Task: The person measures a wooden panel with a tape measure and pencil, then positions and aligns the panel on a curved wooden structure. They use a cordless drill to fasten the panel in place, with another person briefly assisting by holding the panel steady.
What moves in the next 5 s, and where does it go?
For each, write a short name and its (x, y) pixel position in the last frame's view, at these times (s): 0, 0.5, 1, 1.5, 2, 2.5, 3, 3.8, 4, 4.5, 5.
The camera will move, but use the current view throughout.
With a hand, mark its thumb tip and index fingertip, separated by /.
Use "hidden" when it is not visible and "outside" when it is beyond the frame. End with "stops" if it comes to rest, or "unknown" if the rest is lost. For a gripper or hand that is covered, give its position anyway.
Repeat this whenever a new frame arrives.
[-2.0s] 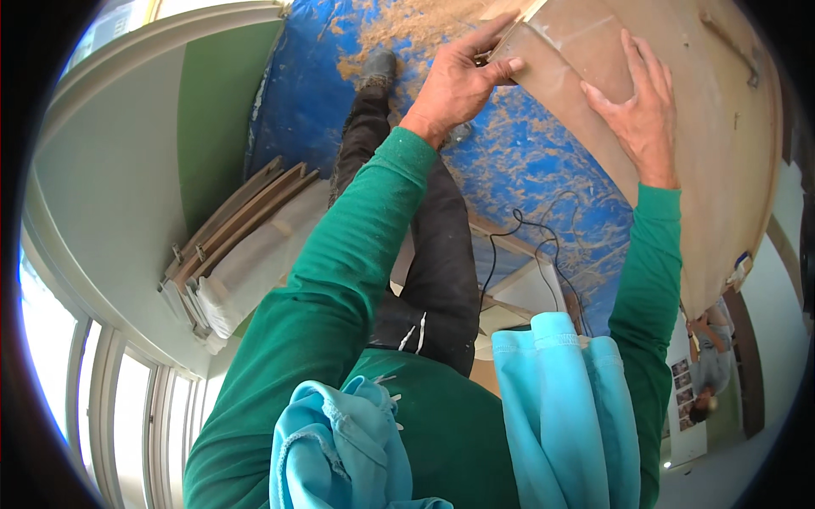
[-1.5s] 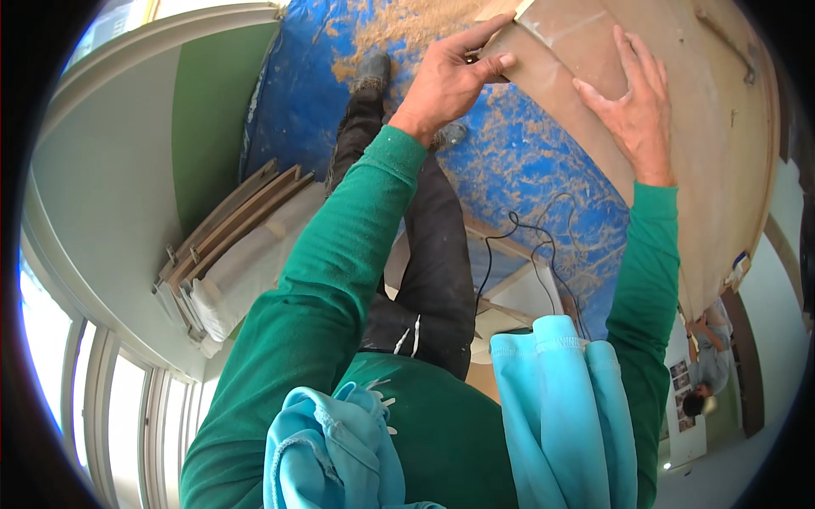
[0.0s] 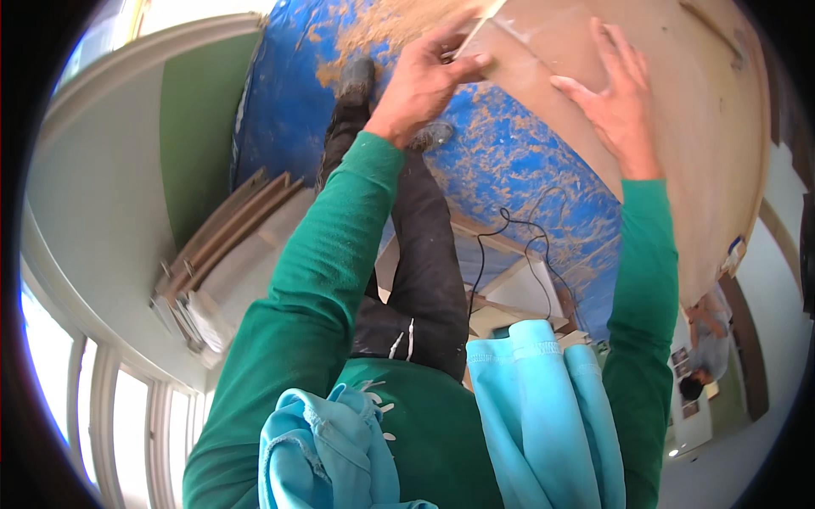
long plywood strip: (662, 159) (600, 124) (586, 96) (608, 130) (627, 132) (633, 126) (611, 147) (622, 94) stops
left hand: (488, 50)/(476, 18) outside/(453, 3) outside (501, 1)/(478, 3) outside/(492, 3) outside/(489, 3) (504, 15)/(474, 22) outside outside outside (491, 99)/(507, 43)
right hand: (561, 75)/(591, 21) (515, 53)/(553, 8) (436, 226)/(448, 217) (550, 119)/(605, 99) (530, 52)/(586, 9) (609, 7)/outside (574, 3)/outside (361, 307)/(368, 305) (332, 308)/(333, 310) (433, 316)/(421, 315) (461, 308)/(466, 308)

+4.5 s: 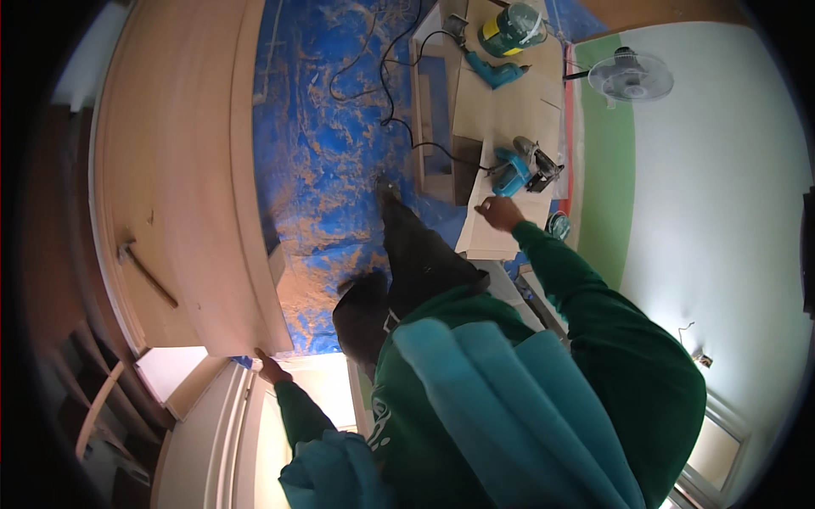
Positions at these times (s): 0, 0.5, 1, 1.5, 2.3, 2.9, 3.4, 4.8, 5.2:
teal electric drill: (494, 73) (494, 73) (503, 83) (516, 71) (365, 50) (384, 65) (322, 85) (330, 226) (267, 303)
small dark screw: hidden hidden hidden hidden hidden (157, 228) (158, 216) (308, 274) (261, 287)
left hand: (255, 345)/(265, 361) (296, 306)/(272, 317) (299, 308)/(278, 319) (310, 185)/(294, 193) (368, 64)/(360, 71) (180, 216)/(185, 216) (156, 223)/(162, 226) (305, 276)/(305, 265) (264, 281)/(263, 274)
right hand: (476, 207)/(485, 210) (482, 147)/(484, 135) (472, 98)/(479, 82) (518, 62)/(521, 69) (421, 71)/(406, 44) (430, 75)/(419, 55) (365, 78)/(355, 63) (384, 181)/(330, 184) (306, 282)/(265, 253)

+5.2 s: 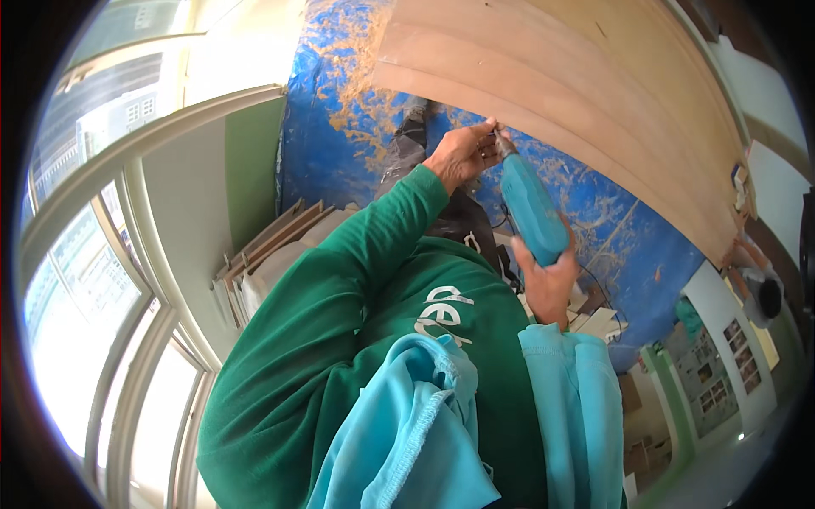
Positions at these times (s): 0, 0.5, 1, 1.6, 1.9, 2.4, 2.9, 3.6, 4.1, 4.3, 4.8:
teal electric drill: (531, 206) (521, 109) (517, 97) (516, 81) stops
small dark screw: (494, 126) (484, 71) (479, 45) (466, 54) (461, 60) (469, 56) (471, 46) stops
left hand: (488, 120)/(498, 127) (481, 73)/(496, 77) (481, 74)/(495, 77) (409, 43)/(394, 48) (412, 41)/(393, 45) (405, 47)/(395, 44) (407, 53)/(398, 53) stops
right hand: (520, 242)/(555, 212) (510, 131)/(543, 115) (507, 117)/(539, 100) (510, 98)/(541, 85) (509, 86)/(542, 72) (515, 97)/(542, 74) (510, 97)/(539, 78) (512, 93)/(539, 74) stops

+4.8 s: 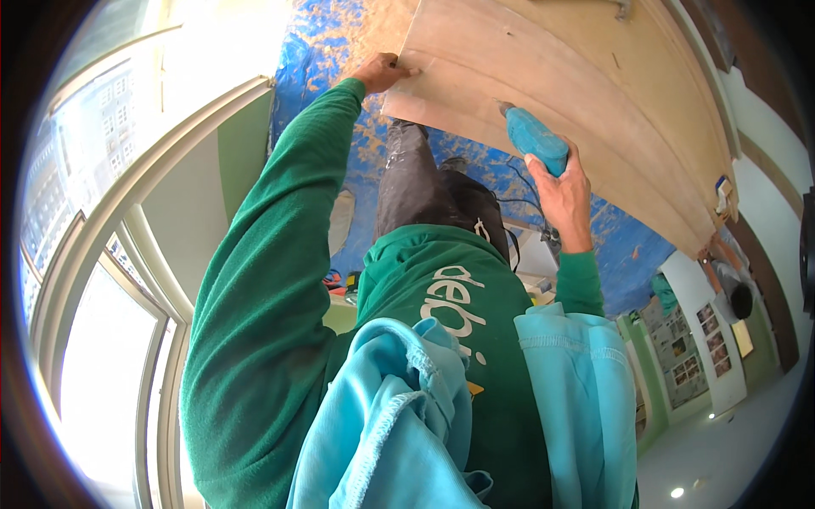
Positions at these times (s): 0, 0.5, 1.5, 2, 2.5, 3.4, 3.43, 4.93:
teal electric drill: (536, 140) (536, 140) (532, 137) (530, 135) (529, 133) (527, 132) (527, 133) (574, 304)
left hand: (414, 74)/(398, 68) (414, 74)/(400, 67) (415, 76)/(400, 69) (414, 75)/(401, 69) (414, 76)/(403, 70) (412, 78)/(400, 72) (410, 78)/(398, 70) (561, 109)/(560, 106)
right hand: (532, 156)/(555, 138) (532, 157)/(552, 141) (528, 154)/(551, 136) (523, 156)/(548, 134) (522, 153)/(546, 131) (525, 158)/(548, 133) (526, 160)/(549, 136) (572, 310)/(568, 310)

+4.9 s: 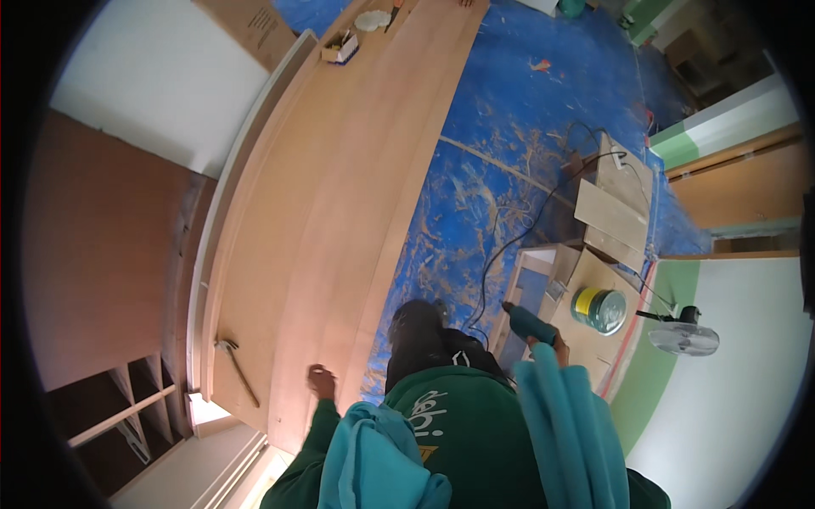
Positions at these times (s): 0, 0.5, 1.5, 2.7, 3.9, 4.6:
teal electric drill: (531, 326) (589, 171) (562, 40) outside outside outside
small dark screw: hidden hidden (511, 50) (480, 18) (463, 24) outside
left hand: (323, 367)/(323, 365) (389, 213)/(390, 217) (512, 37)/(515, 38) (482, 9)/(487, 10) (463, 19)/(467, 16) (467, 46)/(445, 37)
right hand: (533, 339)/(545, 327) (591, 184)/(599, 176) (573, 41)/(571, 38) outside outside outside

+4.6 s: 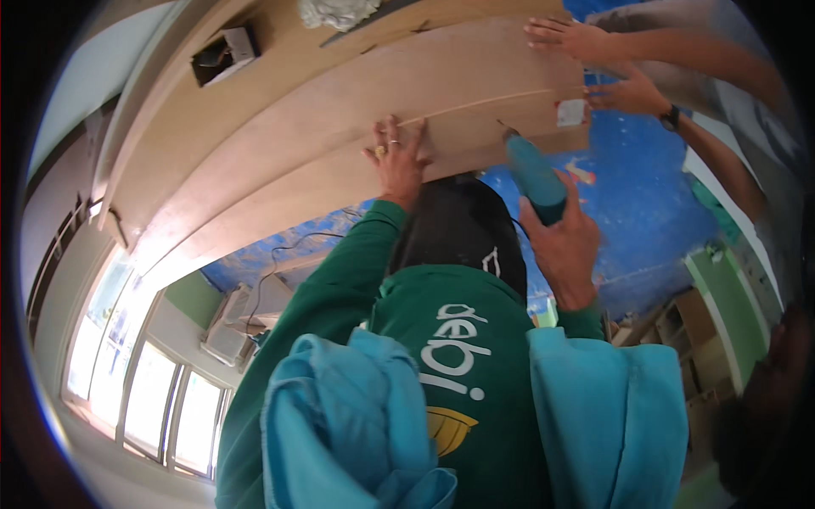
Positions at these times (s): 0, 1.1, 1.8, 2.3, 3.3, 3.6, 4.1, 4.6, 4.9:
teal electric drill: (535, 177) (536, 174) (536, 172) (531, 170) (527, 166) (543, 199) (546, 246) stops
right hand: (526, 203)/(556, 173) (530, 199)/(557, 171) (527, 197)/(555, 169) (525, 193)/(551, 164) (521, 190)/(547, 160) (539, 226)/(566, 196) (543, 268)/(568, 245) stops

